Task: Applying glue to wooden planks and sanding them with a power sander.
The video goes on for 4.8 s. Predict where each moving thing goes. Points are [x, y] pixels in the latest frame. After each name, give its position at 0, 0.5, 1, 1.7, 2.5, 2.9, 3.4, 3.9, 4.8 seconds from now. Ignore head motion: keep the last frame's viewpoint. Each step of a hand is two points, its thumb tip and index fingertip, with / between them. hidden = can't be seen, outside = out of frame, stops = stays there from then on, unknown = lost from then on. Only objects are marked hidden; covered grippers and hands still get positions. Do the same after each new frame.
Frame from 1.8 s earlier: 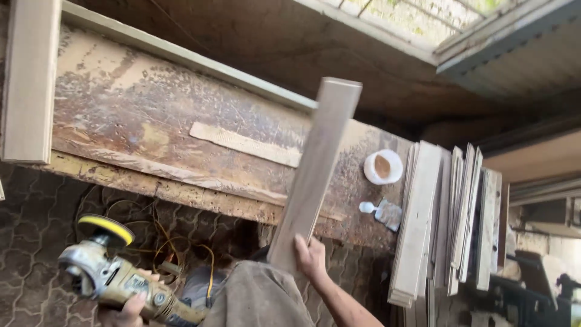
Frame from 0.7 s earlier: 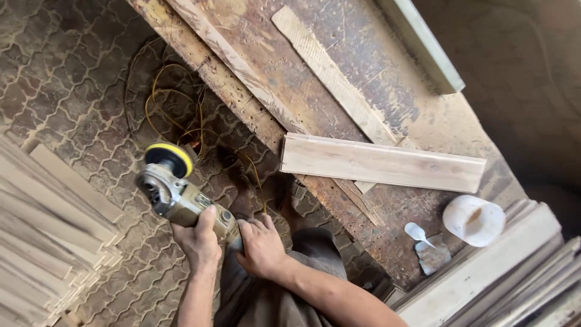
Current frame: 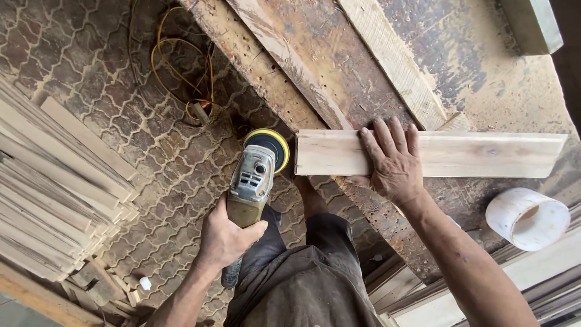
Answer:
pale wooden plank: [428, 153] [426, 149] [429, 151] [414, 149] [400, 145] [400, 143] [404, 145] [394, 149] [452, 179]
power sander with yellow-rimmed disc: [249, 193] [257, 195] [262, 199] [252, 200] [252, 186] [255, 181] [257, 189] [248, 211] [224, 256]
left hand: [262, 222]/[245, 197] [271, 223]/[251, 199] [274, 228]/[255, 202] [264, 230]/[253, 203] [268, 212]/[259, 187] [271, 208]/[255, 184] [271, 215]/[254, 193] [249, 223]/[259, 205] [215, 257]/[240, 249]

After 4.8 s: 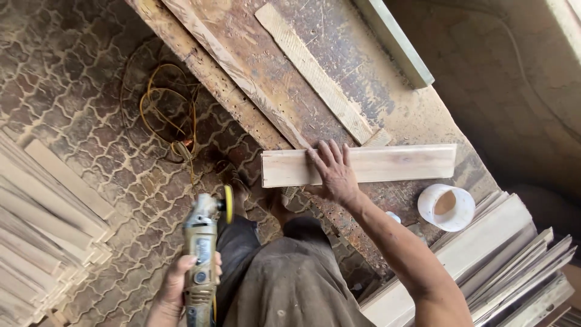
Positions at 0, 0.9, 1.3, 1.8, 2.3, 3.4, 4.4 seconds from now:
pale wooden plank: [360, 164] [345, 184] [343, 177] [376, 143] [247, 101] [258, 88] [269, 89]
power sander with yellow-rimmed disc: [202, 254] outside [71, 88] outside outside stops
small white glue bottle: [393, 218] [393, 218] [393, 218] [393, 218] [393, 218] [393, 218] [327, 197]
left hand: [193, 258]/[215, 255] outside/[27, 146] [93, 97]/[80, 73] outside outside [258, 89]/[259, 66] [341, 201]/[333, 200]
right hand: [303, 194]/[308, 149] [224, 213]/[243, 194] [326, 175]/[352, 199] [342, 152]/[349, 149] [270, 81]/[280, 98] [353, 217]/[362, 236] [434, 243]/[432, 239]

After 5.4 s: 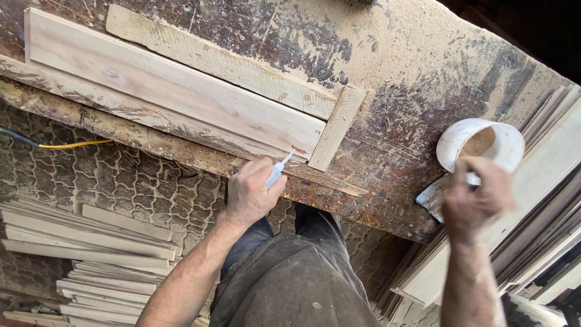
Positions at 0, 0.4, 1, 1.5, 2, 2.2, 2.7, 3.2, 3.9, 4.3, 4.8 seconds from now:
small white glue bottle: [275, 174] [246, 174] [247, 176] [278, 225] [302, 258] [293, 263] [184, 240] [137, 200] [216, 112] [200, 102] [164, 114]
worn light blue sandpaper piece: [433, 198] [433, 198] [433, 198] [433, 198] [433, 198] [433, 198] [433, 198] [433, 198] [365, 223] [277, 157] [250, 150]
left hand: [281, 176]/[271, 182] [257, 175]/[249, 173] [255, 183]/[250, 166] [276, 236]/[281, 230] [303, 281]/[294, 270] [285, 288]/[281, 277] [167, 258]/[151, 257] [151, 216]/[164, 194] [234, 114]/[231, 98] [217, 108]/[217, 91] [178, 108]/[176, 111]
right hand: [457, 165]/[457, 168] [294, 153]/[298, 151] [280, 182]/[301, 144] [306, 226]/[308, 219] [322, 284]/[314, 266] [311, 289]/[302, 270] [270, 260]/[279, 247] [361, 170]/[397, 169] [352, 221]/[362, 207] [272, 170]/[284, 152] [256, 159]/[269, 145]

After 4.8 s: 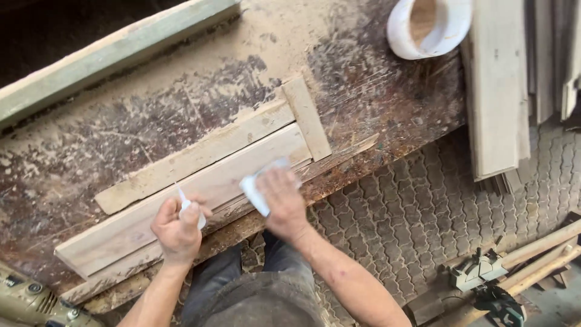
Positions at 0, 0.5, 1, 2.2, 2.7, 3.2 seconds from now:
small white glue bottle: [191, 212] [247, 202] [300, 168] [278, 174] [335, 181] [407, 102]
worn light blue sandpaper piece: [263, 184] [278, 186] [441, 90] [445, 83] [436, 122] [436, 122]
left hand: [195, 199]/[196, 202] [257, 207]/[252, 191] [309, 173]/[298, 180] [286, 177]/[279, 188] [329, 190]/[331, 177] [186, 255]/[184, 262]
right hand: [276, 183]/[275, 165] [287, 188]/[282, 169] [409, 112]/[423, 91] [411, 106]/[428, 85] [325, 194]/[318, 165] [389, 107]/[411, 96]

